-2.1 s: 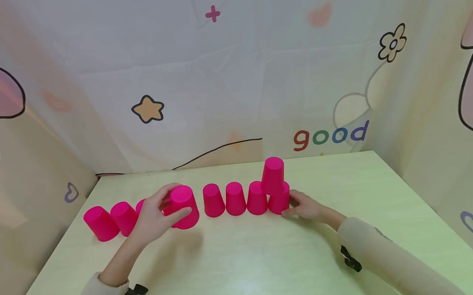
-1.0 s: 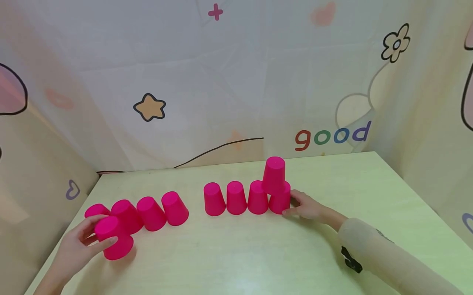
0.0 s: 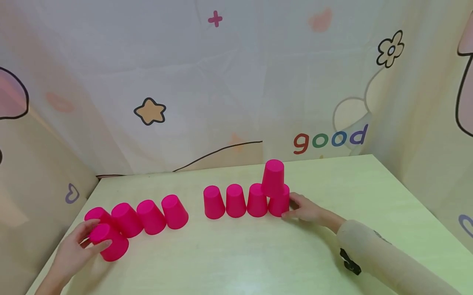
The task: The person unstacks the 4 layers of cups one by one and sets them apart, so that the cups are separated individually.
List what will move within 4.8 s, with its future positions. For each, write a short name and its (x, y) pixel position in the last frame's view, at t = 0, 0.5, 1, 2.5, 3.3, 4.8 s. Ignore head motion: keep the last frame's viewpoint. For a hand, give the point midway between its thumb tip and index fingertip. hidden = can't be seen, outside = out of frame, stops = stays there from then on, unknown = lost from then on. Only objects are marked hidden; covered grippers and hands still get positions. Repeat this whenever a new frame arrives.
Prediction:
pink plastic cup: (273, 178) (273, 178) (273, 178) (273, 178) (273, 178) (219, 185)
left hand: (119, 223) (138, 202) (176, 184) (264, 164) (276, 168) (224, 176)

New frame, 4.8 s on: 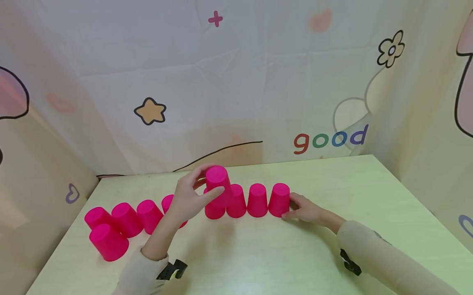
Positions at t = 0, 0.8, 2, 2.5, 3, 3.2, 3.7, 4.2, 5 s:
pink plastic cup: (219, 185) (176, 205) (134, 236) stops
left hand: (224, 176) (183, 192) (143, 222) (143, 215) (162, 199) (175, 195) (199, 186) (211, 188) (217, 191)

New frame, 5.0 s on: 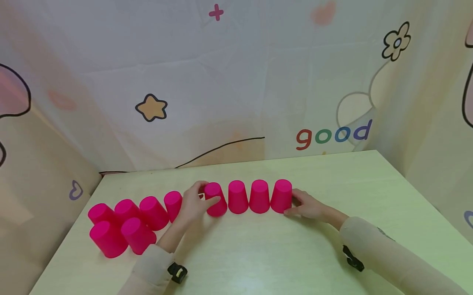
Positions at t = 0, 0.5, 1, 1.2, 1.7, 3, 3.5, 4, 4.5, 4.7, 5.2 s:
pink plastic cup: (216, 199) (205, 203) (187, 214) (180, 218) (172, 225) (162, 229) stops
pink plastic cup: (238, 197) (238, 197) (238, 197) (238, 197) (238, 197) (238, 197) (238, 197) (237, 196) (234, 200) (229, 202) (208, 213)
left hand: (219, 188) (208, 192) (190, 200) (184, 203) (177, 209) (201, 189) (227, 183) (242, 184) (239, 188) (233, 191) (211, 199)

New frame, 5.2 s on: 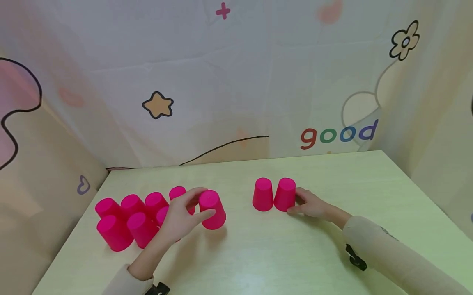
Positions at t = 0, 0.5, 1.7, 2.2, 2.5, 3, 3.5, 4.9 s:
pink plastic cup: (213, 210) (183, 231) (123, 251) stops
left hand: (216, 196) (189, 214) (131, 233) (134, 215) (161, 197) (218, 181) (244, 178) (263, 184)

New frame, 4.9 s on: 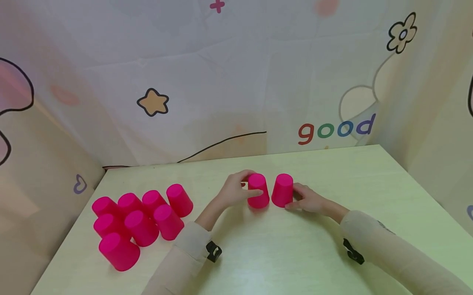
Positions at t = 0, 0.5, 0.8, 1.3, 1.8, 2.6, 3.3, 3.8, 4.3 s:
pink plastic cup: (258, 191) (248, 195) (237, 198) (215, 217) (179, 234) (149, 245) stops
pink plastic cup: (283, 190) (283, 190) (283, 190) (283, 190) (283, 190) (283, 190) (283, 190) (282, 191) (253, 194)
left hand: (261, 181) (251, 186) (241, 189) (220, 206) (186, 219) (157, 229) stops
right hand: (282, 194) (282, 194) (283, 194) (283, 194) (283, 194) (282, 194) (282, 194) (280, 193) (253, 196)

